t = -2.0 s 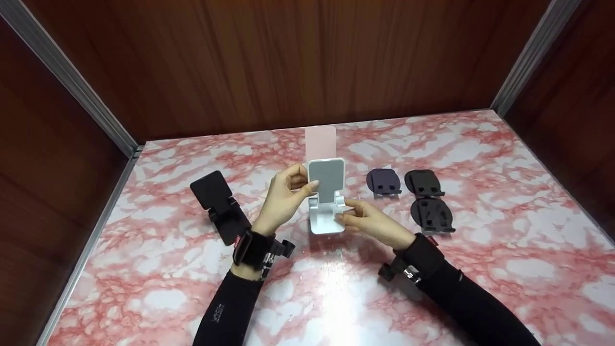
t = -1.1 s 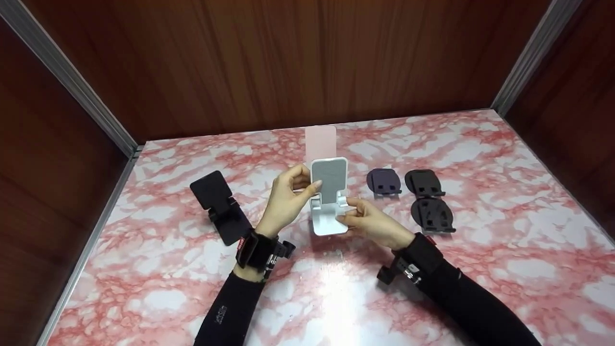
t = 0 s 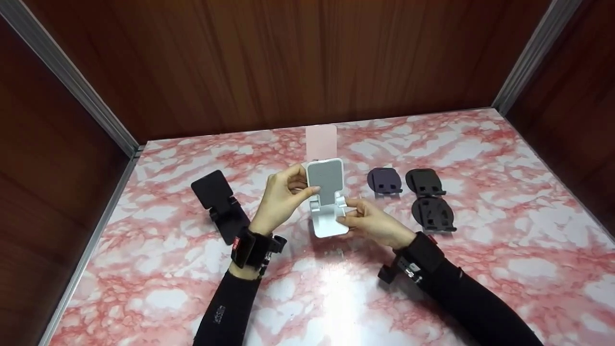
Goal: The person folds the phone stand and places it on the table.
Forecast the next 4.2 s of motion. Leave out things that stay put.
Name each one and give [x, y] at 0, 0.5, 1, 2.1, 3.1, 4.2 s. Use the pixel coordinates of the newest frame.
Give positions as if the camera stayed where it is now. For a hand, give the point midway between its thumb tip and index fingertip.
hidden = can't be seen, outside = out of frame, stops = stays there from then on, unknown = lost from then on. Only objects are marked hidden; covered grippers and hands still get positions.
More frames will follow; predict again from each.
white folding phone stand: [328, 197] [330, 198] [333, 199] [334, 197] [337, 191] [340, 186]
right hand: [338, 211] [340, 206] [341, 204] [347, 191] [353, 191] [355, 189]

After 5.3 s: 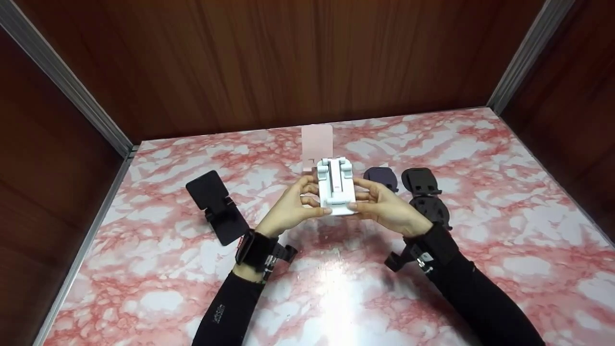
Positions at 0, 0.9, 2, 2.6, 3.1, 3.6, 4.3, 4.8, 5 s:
white folding phone stand: [336, 185] [343, 185] [388, 218] [392, 218] [392, 223] stops
left hand: [331, 194] [337, 193] [304, 215] [302, 219] unknown
right hand: [352, 189] [359, 189] [401, 220] [409, 217] [412, 217] [409, 208] [388, 204] [384, 207] [383, 206]

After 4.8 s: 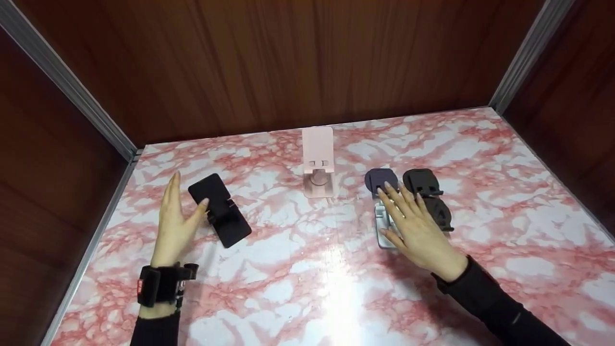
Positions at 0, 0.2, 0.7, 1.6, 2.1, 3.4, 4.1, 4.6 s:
black rectangular folding phone stand: [220, 210] [220, 210] [219, 209] [226, 209] [240, 210] [303, 209] [324, 206] [323, 208]
left hand: [197, 183] [196, 187] [210, 199] [220, 199] [235, 200] [302, 193] [319, 191] [323, 182]
right hand: [384, 208] [384, 208] [383, 210] [381, 214] [377, 216] [341, 224] stops

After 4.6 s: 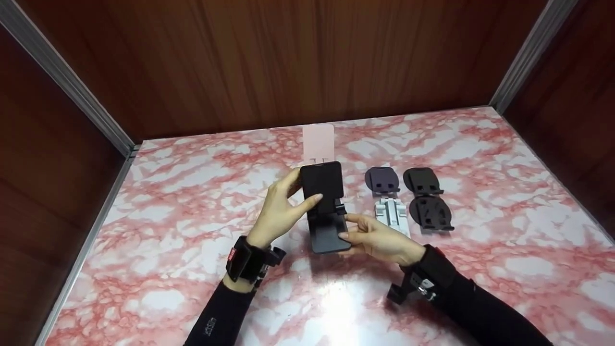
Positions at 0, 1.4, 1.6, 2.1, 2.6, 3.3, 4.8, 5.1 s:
black rectangular folding phone stand: [326, 207] [326, 210] [326, 213] [326, 213] [333, 215] [336, 212] stops
left hand: [324, 179] [326, 183] [324, 185] [324, 185] [331, 190] [333, 198] [323, 186] [324, 196]
right hand: [342, 224] [344, 225] [340, 227] [341, 224] [344, 221] [350, 215] [355, 209] [356, 208]

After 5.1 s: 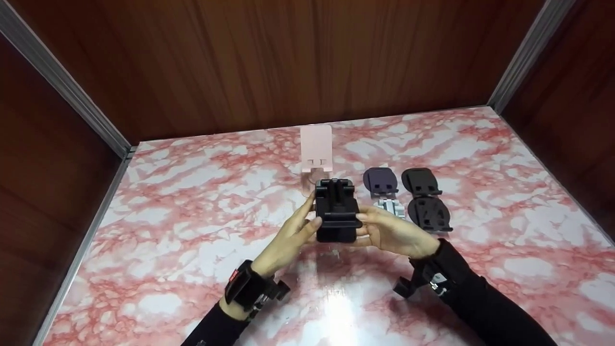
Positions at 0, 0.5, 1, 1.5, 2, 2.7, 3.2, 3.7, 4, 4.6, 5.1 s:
black rectangular folding phone stand: [336, 210] [335, 207] [334, 207] [335, 206] [334, 206] [346, 201] [351, 221] stops
right hand: [354, 210] [354, 205] [358, 206] [355, 207] [355, 209] [361, 202] [368, 220] [370, 217] [371, 213] [367, 213] [366, 209]

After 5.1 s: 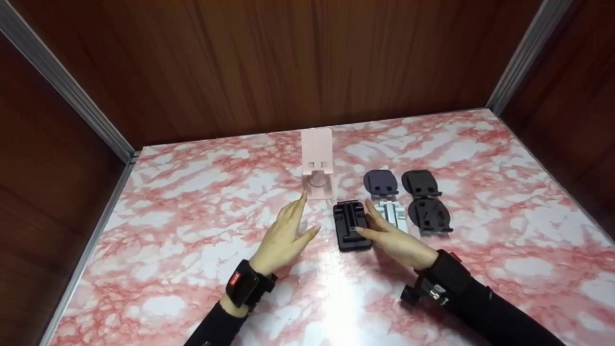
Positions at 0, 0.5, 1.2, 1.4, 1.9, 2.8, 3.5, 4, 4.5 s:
pink phone stand: [317, 163] [317, 163] [317, 163] [317, 163] [317, 163] [315, 166] [313, 168] [330, 182] [335, 193]
left hand: [316, 206] [314, 205] [307, 175] [299, 160] [292, 148] [308, 156] [305, 158] [320, 169] [325, 181]

